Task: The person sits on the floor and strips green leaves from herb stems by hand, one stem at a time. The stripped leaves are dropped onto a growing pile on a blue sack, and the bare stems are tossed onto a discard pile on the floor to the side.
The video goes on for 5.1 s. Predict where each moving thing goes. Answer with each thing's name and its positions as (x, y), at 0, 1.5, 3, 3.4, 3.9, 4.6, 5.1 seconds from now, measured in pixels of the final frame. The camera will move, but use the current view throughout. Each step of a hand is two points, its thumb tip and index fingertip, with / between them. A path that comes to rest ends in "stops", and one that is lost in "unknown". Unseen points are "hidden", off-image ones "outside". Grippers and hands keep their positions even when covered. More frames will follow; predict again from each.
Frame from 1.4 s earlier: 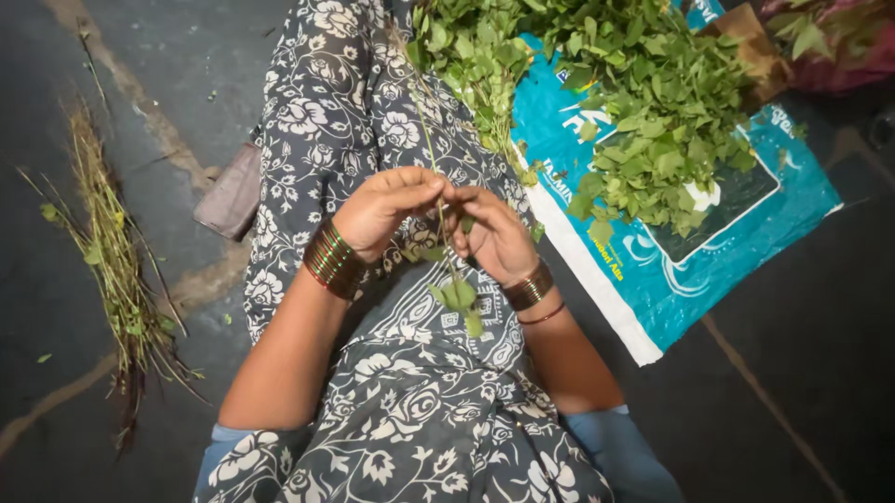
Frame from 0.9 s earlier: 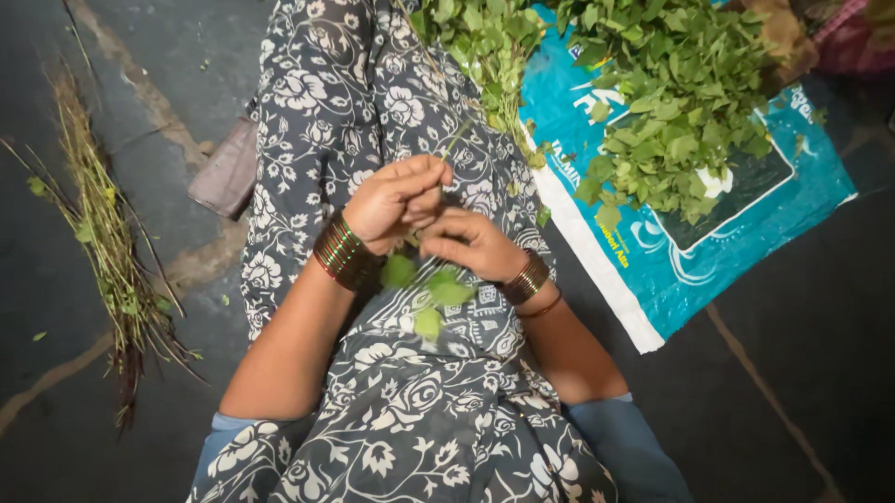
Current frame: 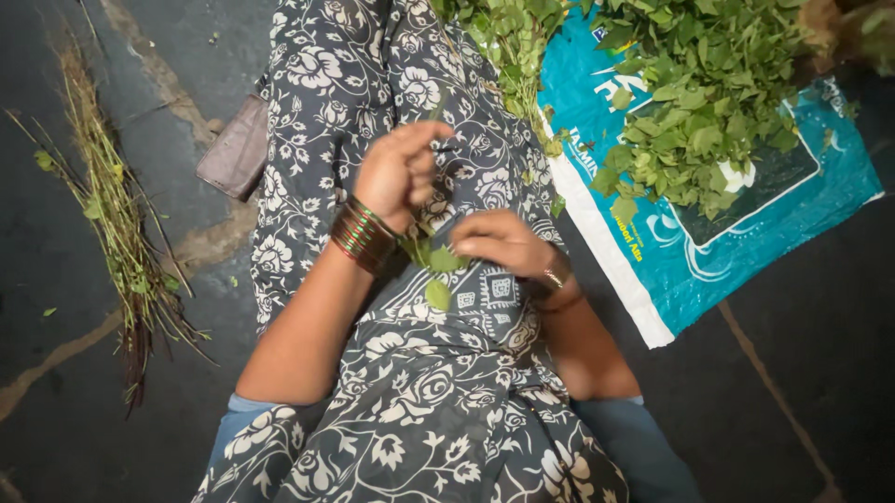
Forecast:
leafy herb stem: (424, 161) (330, 117) (37, 247) (130, 190) hidden hidden hidden
left hand: (423, 125)/(439, 133) (303, 73)/(329, 68) (55, 255)/(55, 259) (177, 221)/(153, 215) (268, 91)/(275, 105) (421, 44)/(414, 15) (461, 6)/outside
right hand: (467, 244)/(460, 245) (415, 210)/(390, 225) (653, 129)/(678, 103) (462, 161)/(484, 112) (438, 182)/(452, 122) (543, 121)/(544, 122) (485, 27)/(483, 33)

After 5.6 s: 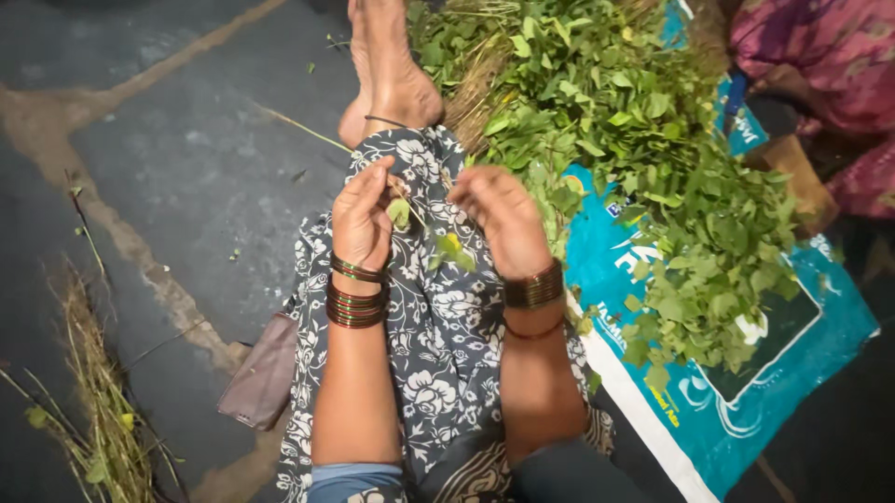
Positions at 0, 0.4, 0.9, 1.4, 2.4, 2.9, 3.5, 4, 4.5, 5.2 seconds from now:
thin curved green herb stem: (361, 158) (379, 166) (339, 164) (327, 165) (281, 220) stops
long herb stem with reddish tip: hidden hidden hidden hidden hidden hidden (356, 158) (379, 161) (431, 184) (379, 166)
handful of plucked green leaves: hidden hidden hidden hidden (434, 262) (528, 225) (539, 229) hidden hidden hidden
left hand: (376, 174)/(389, 162) (410, 184)/(416, 177) (380, 174)/(387, 168) (372, 176)/(380, 169) (522, 272)/(532, 265) (533, 274)/(540, 272) (346, 154)/(334, 142) (372, 158)/(374, 149) (438, 183)/(439, 181) (367, 149)/(380, 141)
right hand: (482, 182)/(468, 178) (451, 205)/(428, 215) (470, 203)/(459, 203) (451, 204)/(446, 208) (425, 222)/(404, 228) (528, 182)/(513, 180) (534, 187)/(522, 193) (435, 212)/(423, 206) (439, 212)/(443, 211) (445, 228)/(432, 227)

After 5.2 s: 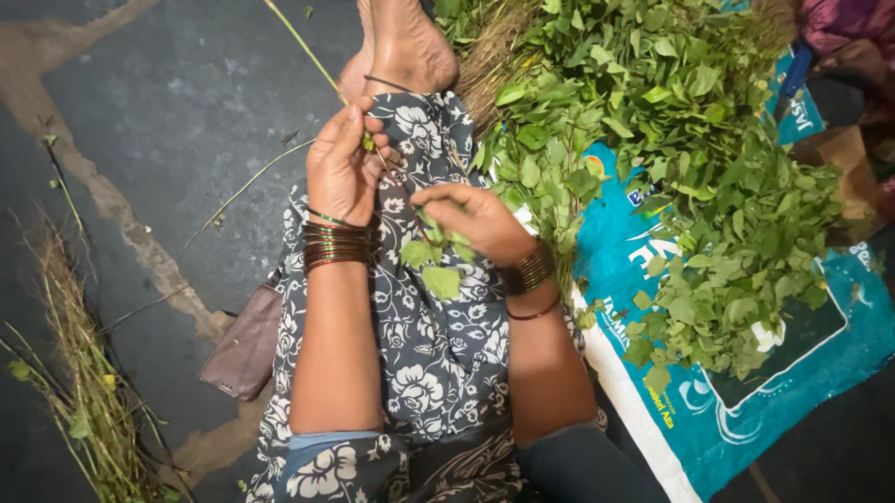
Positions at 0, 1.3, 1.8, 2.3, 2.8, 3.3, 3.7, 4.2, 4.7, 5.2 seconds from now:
long herb stem with reddish tip: (364, 131) (334, 128) (351, 126) (307, 137) (336, 142) (318, 142) (317, 134) (335, 122) (330, 123) (319, 121)
handful of plucked green leaves: hidden (443, 204) (461, 212) (482, 222) (461, 226) (439, 229) (436, 227) (446, 211) hidden hidden
left hand: (350, 110)/(366, 101) (308, 104)/(321, 79) (331, 108)/(344, 87) (270, 105)/(286, 80) (307, 103)/(331, 85) (286, 102)/(309, 83) (286, 102)/(308, 87) (310, 102)/(333, 124) (303, 102)/(329, 122) (292, 101)/(318, 120)
right hand: (436, 208)/(423, 206) (404, 197)/(417, 193) (387, 218)/(388, 203) (471, 178)/(466, 197) (392, 215)/(389, 196) (404, 243)/(407, 223) (407, 233)/(401, 225) (416, 221)/(402, 202) (412, 240)/(390, 230) (407, 250)/(391, 233)

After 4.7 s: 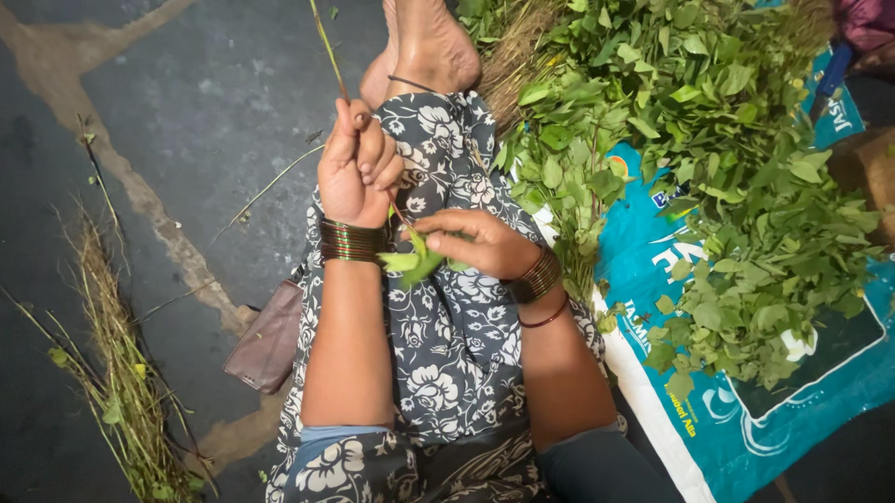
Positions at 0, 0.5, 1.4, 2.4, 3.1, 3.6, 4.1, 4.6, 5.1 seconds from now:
long herb stem with reddish tip: (357, 126) (346, 123) (327, 120) (327, 112) (310, 117) (242, 148) outside outside outside
short thin herb sprig: hidden hidden hidden hidden hidden hidden hidden (569, 273) (604, 289)
handful of plucked green leaves: hidden hidden (467, 213) (507, 237) (475, 285) (649, 212) hidden hidden hidden
left hand: (331, 105)/(356, 125) (320, 104)/(345, 122) (298, 104)/(325, 111) (309, 106)/(334, 113) (285, 108)/(311, 111) (224, 149)/(254, 149) (17, 439)/(27, 432) (234, 468)/(211, 450) (422, 342)/(377, 312)
right hand: (435, 242)/(413, 232) (430, 252)/(415, 235) (436, 209)/(436, 184) (501, 198)/(499, 219) (464, 252)/(463, 264) (693, 195)/(683, 196) (712, 297)/(721, 300) (563, 280)/(574, 277) (617, 284)/(612, 274)

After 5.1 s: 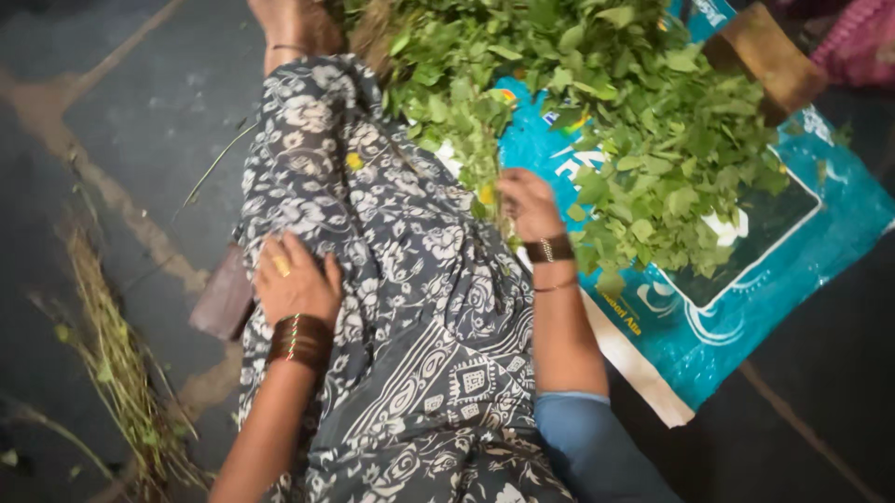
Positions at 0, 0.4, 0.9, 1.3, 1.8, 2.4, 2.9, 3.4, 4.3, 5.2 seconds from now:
short thin herb sprig: (495, 189) (495, 236) (431, 320) (412, 342) (381, 365) (372, 320) (380, 319) hidden hidden hidden
small cluster of green leaves: hidden hidden hidden hidden (466, 336) (405, 361) (430, 380) (611, 277) hidden hidden
left hand: (331, 256)/(283, 231) (372, 281)/(364, 252) (426, 383)/(441, 367) (423, 399)/(428, 380) (377, 352)/(379, 343) (344, 297)/(348, 293) (345, 289)/(339, 284) (171, 357)/(158, 354) (329, 281)/(295, 250) (339, 284)/(322, 261)
right hand: (503, 180)/(500, 174) (498, 235)/(497, 236) (453, 309)/(446, 304) (441, 330)/(436, 332) (472, 320)/(458, 322) (418, 342)/(397, 353) (416, 345)/(408, 355) (627, 257)/(631, 253) (495, 198)/(504, 197) (513, 226)/(514, 224)

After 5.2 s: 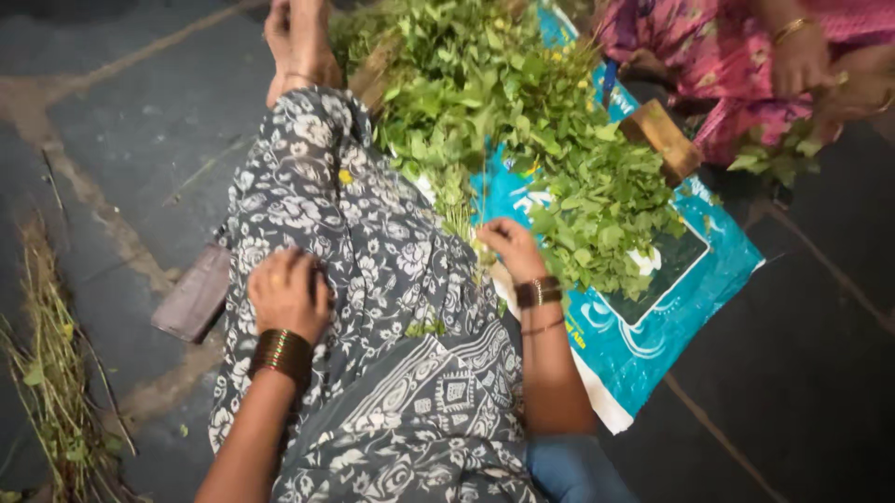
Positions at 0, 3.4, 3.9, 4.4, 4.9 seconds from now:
right hand: (482, 236)/(482, 236) (674, 250)/(666, 246) (669, 244)/(672, 240) (392, 240)/(375, 228) (480, 235)/(489, 237)

